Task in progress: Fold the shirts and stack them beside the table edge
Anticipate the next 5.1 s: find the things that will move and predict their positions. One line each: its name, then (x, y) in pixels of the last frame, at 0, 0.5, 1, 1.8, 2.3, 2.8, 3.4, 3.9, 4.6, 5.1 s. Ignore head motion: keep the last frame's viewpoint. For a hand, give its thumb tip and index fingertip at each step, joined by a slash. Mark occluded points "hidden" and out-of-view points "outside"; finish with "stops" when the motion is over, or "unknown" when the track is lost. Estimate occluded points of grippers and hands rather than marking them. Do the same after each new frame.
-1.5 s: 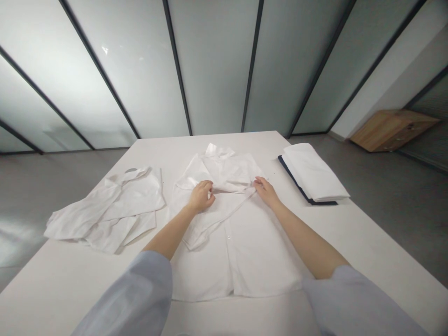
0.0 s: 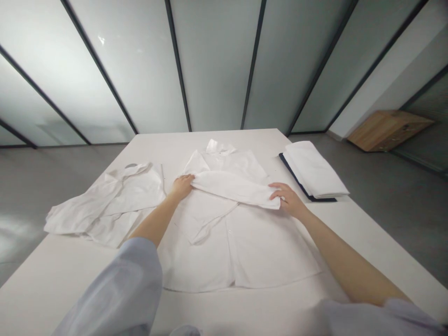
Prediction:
white long-sleeved shirt: (225, 204) (224, 206) (225, 205) (224, 207) (225, 212) (224, 215) (224, 215) (224, 214) (224, 213) (227, 224)
left hand: (188, 185)/(195, 178) (176, 181)/(181, 175) (190, 174)/(194, 168) (200, 169)/(198, 163) (196, 186)/(190, 178) (190, 166)/(191, 163) (187, 170)/(180, 168) (180, 175)/(179, 171) (204, 186)/(194, 177) (207, 196)/(196, 185)
right hand: (276, 200)/(270, 201) (276, 221)/(270, 220) (255, 206)/(255, 203) (263, 202)/(260, 199) (259, 197)/(258, 189) (261, 195)/(260, 190) (261, 195)/(260, 191) (261, 195)/(260, 191) (249, 192)/(250, 183) (253, 197)/(256, 192)

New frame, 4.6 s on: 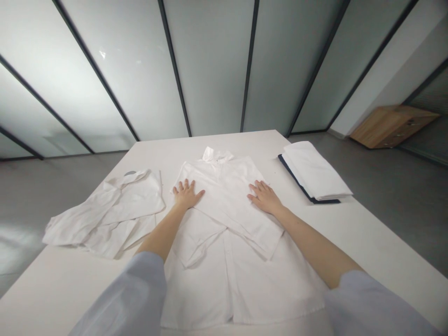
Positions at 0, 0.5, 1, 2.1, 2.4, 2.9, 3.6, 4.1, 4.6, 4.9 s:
white long-sleeved shirt: (224, 217) (227, 229) (228, 232) (227, 235) (228, 237) (228, 235) (228, 234) (225, 219) (224, 194) (225, 187)
left hand: (203, 191)/(193, 182) (206, 201)/(195, 189) (206, 187)/(201, 179) (199, 172)/(201, 172) (201, 174)/(199, 173) (212, 178)/(205, 170) (217, 191)/(209, 183) (218, 182)/(210, 173) (219, 194)/(212, 185) (220, 188)/(212, 178)
right hand: (249, 196)/(249, 186) (253, 201)/(256, 195) (241, 185)/(244, 177) (242, 167)/(239, 172) (240, 171)/(238, 170) (233, 174)/(239, 167) (234, 173)/(239, 168) (230, 193)/(233, 185) (230, 183)/(233, 174) (235, 183)/(238, 173)

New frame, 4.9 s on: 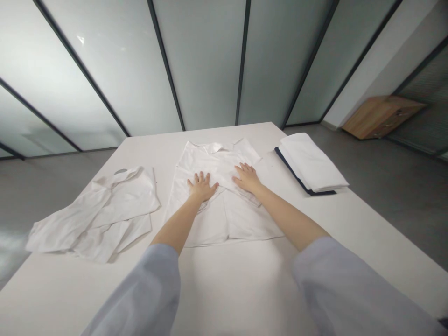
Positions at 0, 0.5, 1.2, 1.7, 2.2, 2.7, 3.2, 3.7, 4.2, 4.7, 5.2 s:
left hand: (218, 183)/(209, 174) (219, 197)/(211, 186) (228, 220)/(216, 191) (234, 236)/(229, 199) (223, 211)/(217, 204) (223, 207)/(217, 201) (220, 207)/(218, 201) (225, 213)/(224, 209) (226, 215)/(222, 207) (230, 230)/(229, 222) (204, 227)/(213, 220)
right hand: (233, 178)/(235, 168) (234, 196)/(237, 185) (236, 196)/(236, 189) (236, 199)/(235, 196) (235, 203)/(237, 204) (236, 202)/(236, 200) (236, 202)/(237, 202) (234, 205)/(234, 206) (234, 209)/(232, 204) (239, 235)/(238, 221) (264, 221)/(252, 214)

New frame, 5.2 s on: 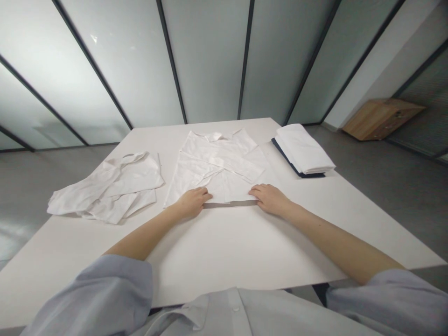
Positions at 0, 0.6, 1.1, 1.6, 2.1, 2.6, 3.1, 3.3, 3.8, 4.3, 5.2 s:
white long-sleeved shirt: (222, 165) (223, 166) (224, 179) (223, 177) (222, 177) (222, 177) (222, 177) (222, 177) (221, 171) (219, 164) (219, 167)
left hand: (203, 204)/(211, 199) (168, 196)/(174, 198) (150, 168)/(154, 170) (179, 156)/(179, 155) (190, 155)/(185, 149) (210, 163)/(201, 158) (193, 166)/(182, 160) (202, 173)/(195, 165) (219, 177)/(212, 171) (216, 173)/(212, 167) (194, 178)/(186, 174)
right hand: (258, 201)/(248, 195) (284, 189)/(272, 188) (304, 157)/(301, 160) (259, 147)/(257, 147) (250, 150)/(254, 143) (229, 160)/(234, 155) (248, 159)/(251, 154) (245, 161)/(245, 156) (223, 176)/(221, 173) (220, 170)/(221, 166) (249, 171)/(250, 162)

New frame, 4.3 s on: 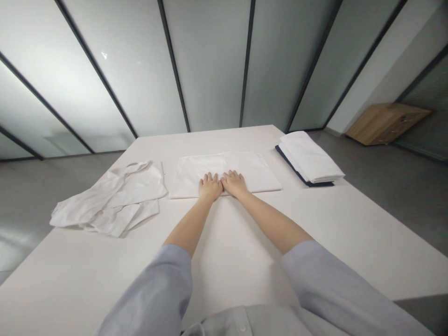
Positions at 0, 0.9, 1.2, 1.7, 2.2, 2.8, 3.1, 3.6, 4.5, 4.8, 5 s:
white long-sleeved shirt: (223, 173) (222, 175) (221, 175) (213, 172) (230, 190) (231, 190) (231, 192) (230, 194) (230, 193) (225, 149) (223, 125)
left hand: (220, 182)/(215, 175) (197, 187)/(189, 183) (210, 194)/(208, 183) (215, 187)/(205, 180) (219, 187)/(217, 184) (209, 181)/(205, 175) (208, 177)/(194, 173) (203, 177)/(204, 173) (204, 178)/(203, 175) (198, 136)/(195, 131) (193, 141)/(193, 136)
right hand: (223, 179)/(224, 175) (253, 179)/(254, 170) (242, 185)/(238, 182) (246, 180)/(242, 180) (253, 179)/(257, 178) (252, 176)/(255, 171) (254, 177)/(257, 169) (255, 179)/(249, 170) (258, 174)/(252, 171) (258, 130)/(254, 127) (258, 138)/(252, 131)

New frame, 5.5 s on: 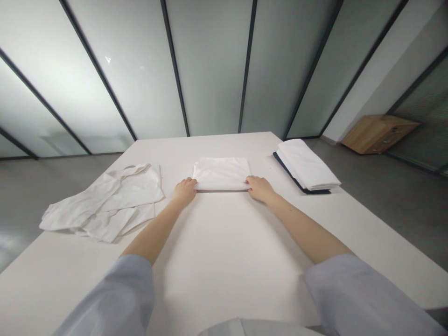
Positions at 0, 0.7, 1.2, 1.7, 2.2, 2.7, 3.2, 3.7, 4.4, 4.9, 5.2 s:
white long-sleeved shirt: (221, 175) (220, 174) (221, 174) (220, 174) (221, 176) (219, 177) (221, 180) (221, 179) (219, 184) stops
left hand: (193, 191)/(197, 186) (192, 190)/(190, 187) (191, 186)/(193, 184) (191, 182)/(192, 189) (198, 196)/(202, 182) (192, 190)/(194, 183) (198, 189)/(196, 189) (194, 191)/(197, 187) (188, 181)/(188, 187) (190, 184)/(187, 174) (216, 181)/(212, 174)
right hand: (250, 189)/(244, 184) (249, 188)/(242, 183) (250, 188)/(243, 183) (250, 188)/(243, 183) (249, 188)/(243, 183) (248, 190)/(244, 182) (247, 188)/(246, 185) (248, 188)/(244, 184) (246, 180)/(247, 173) (245, 181)/(246, 175) (225, 181)/(223, 175)

